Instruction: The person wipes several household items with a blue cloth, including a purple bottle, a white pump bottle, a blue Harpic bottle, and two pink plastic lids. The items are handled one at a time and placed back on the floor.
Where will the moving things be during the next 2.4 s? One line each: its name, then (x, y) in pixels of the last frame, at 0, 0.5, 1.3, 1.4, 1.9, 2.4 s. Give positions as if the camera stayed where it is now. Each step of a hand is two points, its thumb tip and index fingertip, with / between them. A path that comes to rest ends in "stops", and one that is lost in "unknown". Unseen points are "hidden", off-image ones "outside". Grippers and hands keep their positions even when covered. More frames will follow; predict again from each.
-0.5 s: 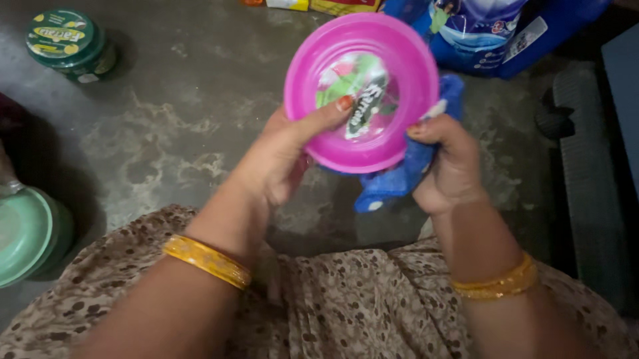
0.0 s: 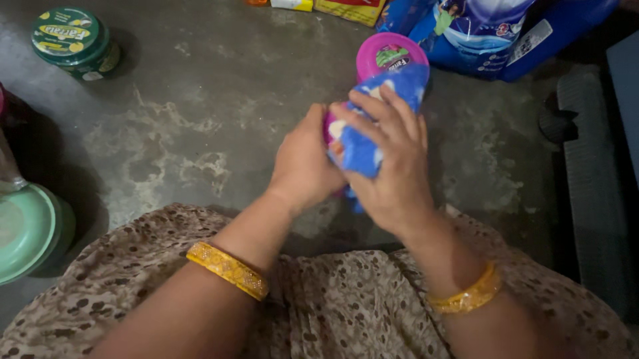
pink round lidded container: (337, 135) (330, 134) (409, 51) (408, 51) (393, 34) (351, 23)
pink round lidded container: (390, 58) (390, 58) (390, 58) (419, 68) (405, 57) (361, 47)
blue patterned cloth: (374, 120) (414, 201) stops
left hand: (359, 156)/(332, 107) (337, 133)/(304, 112) (393, 50)/(376, 46) (395, 43)/(374, 41) (370, 26)/(363, 34) (325, 14)/(326, 32)
right hand: (351, 141)/(360, 112) (373, 165)/(394, 121) (431, 58)/(451, 45) (437, 63)/(447, 57) (425, 51)/(418, 45) (381, 39)/(378, 30)

